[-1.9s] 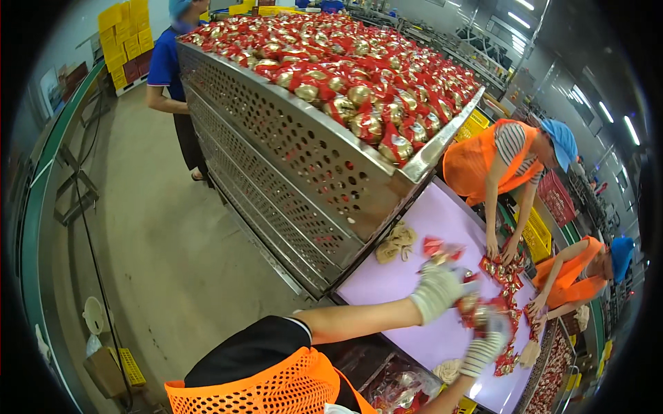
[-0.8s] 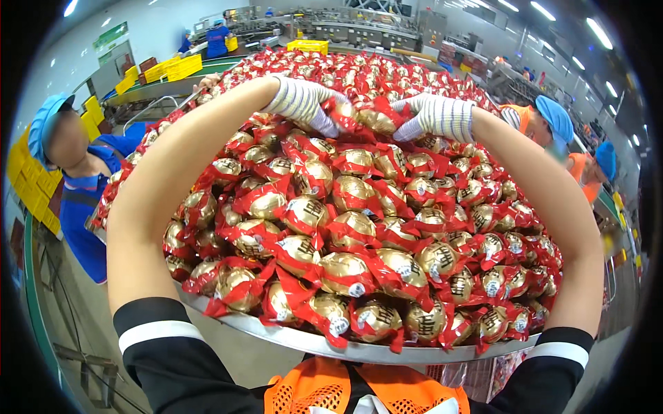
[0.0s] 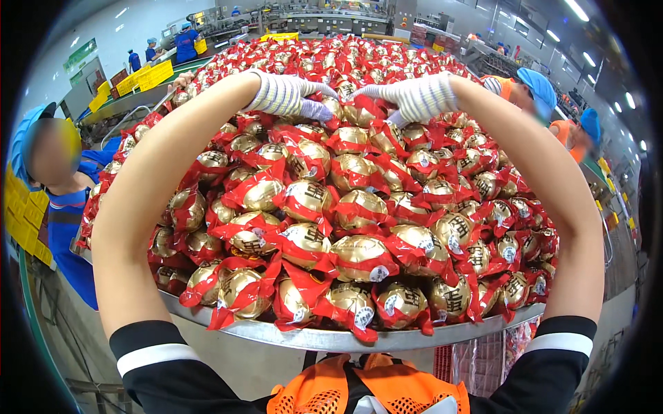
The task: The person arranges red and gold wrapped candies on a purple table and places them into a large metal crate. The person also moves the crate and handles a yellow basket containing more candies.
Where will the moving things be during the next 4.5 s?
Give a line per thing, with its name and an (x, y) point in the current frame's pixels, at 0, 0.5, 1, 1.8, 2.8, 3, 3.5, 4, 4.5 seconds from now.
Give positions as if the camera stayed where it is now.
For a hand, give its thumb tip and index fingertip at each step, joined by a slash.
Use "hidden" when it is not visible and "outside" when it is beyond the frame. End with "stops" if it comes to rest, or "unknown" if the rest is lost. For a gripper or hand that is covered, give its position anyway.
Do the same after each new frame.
red and gold wrapped candy: hidden hidden hidden hidden (500, 240) (501, 234) (498, 268) (496, 305) hidden
red and gold wrapped candy: hidden hidden hidden hidden (536, 230) (536, 230) (527, 259) (527, 262) (505, 303)
left hand: (329, 120)/(338, 104) (299, 71)/(310, 37) (506, 357)/(514, 353) (503, 275)/(503, 265) (475, 296)/(474, 290) (501, 251)/(507, 242) (503, 271)/(502, 265) (497, 300)/(498, 293) (496, 305)/(500, 295)
right hand: (385, 126)/(361, 96) (406, 68)/(384, 24) unknown

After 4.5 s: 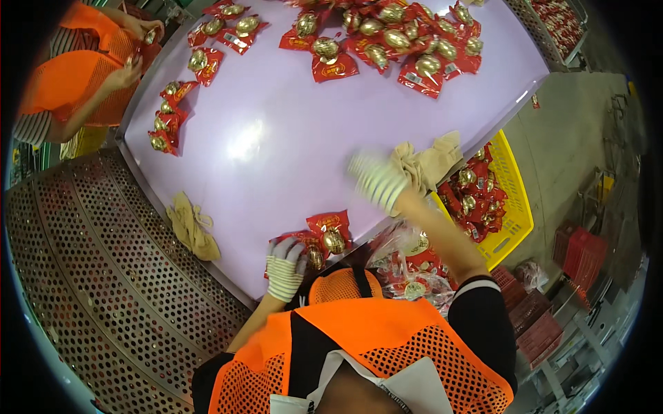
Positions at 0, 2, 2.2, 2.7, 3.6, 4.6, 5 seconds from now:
bunch of red and gold wrapped candies: (309, 245) (297, 257) (299, 249) (301, 255) (300, 250) (285, 247) (285, 248)
red and gold wrapped candy: hidden (340, 188) (352, 176) hidden hidden hidden hidden
left hand: (305, 259)/(300, 245) (316, 269)/(297, 249) (330, 240)/(314, 217) (337, 253)/(316, 241) (312, 250)/(302, 229) (289, 250)/(280, 234) (288, 250)/(280, 233)
right hand: (359, 164)/(357, 162) (349, 208)/(342, 192) (354, 193)/(349, 170) (353, 238)/(342, 217) (331, 233)/(320, 215) (325, 236)/(310, 208) (323, 234)/(305, 208)

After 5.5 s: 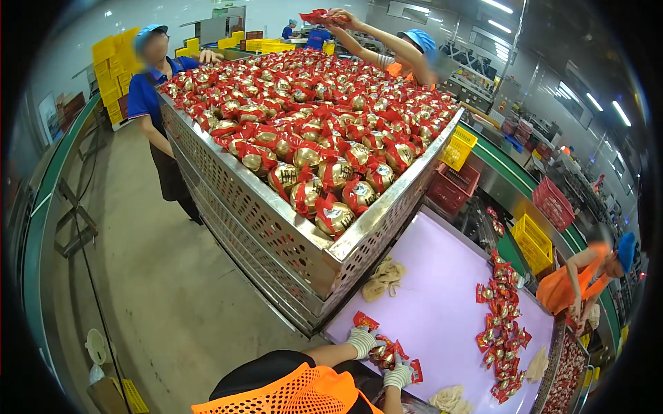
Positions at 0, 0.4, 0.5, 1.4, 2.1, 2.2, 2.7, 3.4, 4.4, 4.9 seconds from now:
bunch of red and gold wrapped candies: (385, 351) (387, 350) (386, 351) (215, 248) (180, 72) (189, 54) (248, 48) (249, 68) hidden hidden
left hand: (371, 349)/(382, 343) (375, 349)/(383, 343) (374, 350)/(383, 343) (189, 289)/(152, 265) (175, 89)/(173, 62) (184, 71)/(183, 43) (238, 51)/(251, 42) (237, 73)/(252, 63) (204, 50)/(212, 47) (168, 128)/(175, 104)
right hand: (381, 371)/(395, 357) (385, 371)/(396, 355) (388, 371)/(396, 354) (279, 388)/(289, 364) (191, 77)/(181, 52) (203, 59)/(190, 35) (241, 57)/(263, 42) (245, 74)/(255, 63) (231, 32)/(248, 36) (90, 147)/(105, 127)

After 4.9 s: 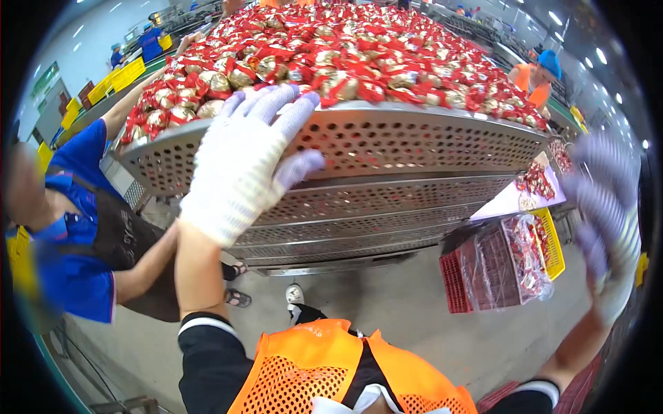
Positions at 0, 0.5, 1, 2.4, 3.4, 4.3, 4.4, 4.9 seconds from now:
large perforated metal crate of candies: (331, 155) (362, 161) (385, 157) (389, 112) (407, 116) (358, 127) (343, 126) (316, 160)
red and gold wrapped candy: hidden hidden hidden hidden (440, 148) (419, 128) stops
left hand: (305, 155)/(310, 97) (354, 99)/(332, 81) (363, 119)/(338, 92) (491, 102)/(500, 83) (441, 90)/(470, 77) (399, 128)/(404, 120) (389, 131)/(391, 126) (469, 121)/(482, 121)
right hand: (589, 218)/(579, 166) (599, 340)/(602, 328) (558, 166)/(551, 159) (472, 105)/(457, 89) (439, 152)/(440, 147) (449, 185)/(454, 189) (447, 183)/(452, 187) (408, 148)/(411, 149)

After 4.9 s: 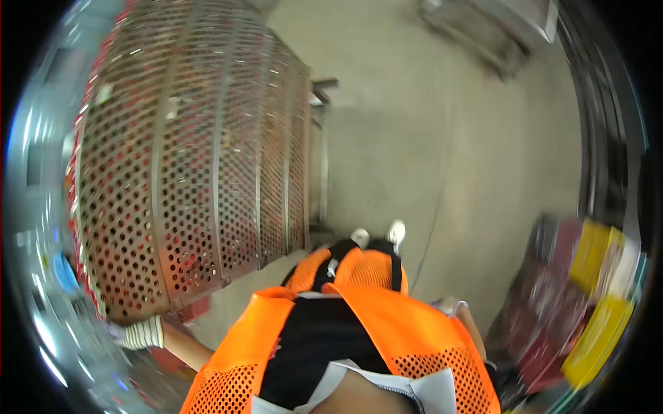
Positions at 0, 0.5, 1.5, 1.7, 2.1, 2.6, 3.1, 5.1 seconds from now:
large perforated metal crate of candies: (192, 160) (141, 182) (150, 134) (172, 136) (159, 117) (145, 106) (150, 106) (230, 148)
left hand: (110, 312)/(100, 311) (131, 344)/(124, 334) (75, 268)/(81, 274) (70, 266)/(74, 274) (108, 311)/(113, 320) (87, 286)/(99, 304) (90, 296)/(105, 316) unknown
right hand: (434, 295)/(437, 300) (179, 12)/(174, 9) (95, 54)/(102, 57) (96, 54)/(102, 54) (94, 63)/(92, 66) (97, 61)/(100, 60) (98, 69)/(100, 68) (95, 118)/(89, 115)

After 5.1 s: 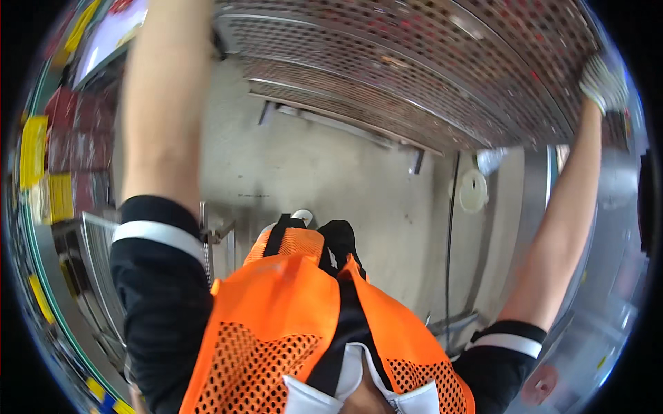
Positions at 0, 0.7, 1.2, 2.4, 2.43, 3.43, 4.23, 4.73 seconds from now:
large perforated metal crate of candies: (414, 67) (406, 13) (381, 11) (383, 1) (382, 1) outside outside outside

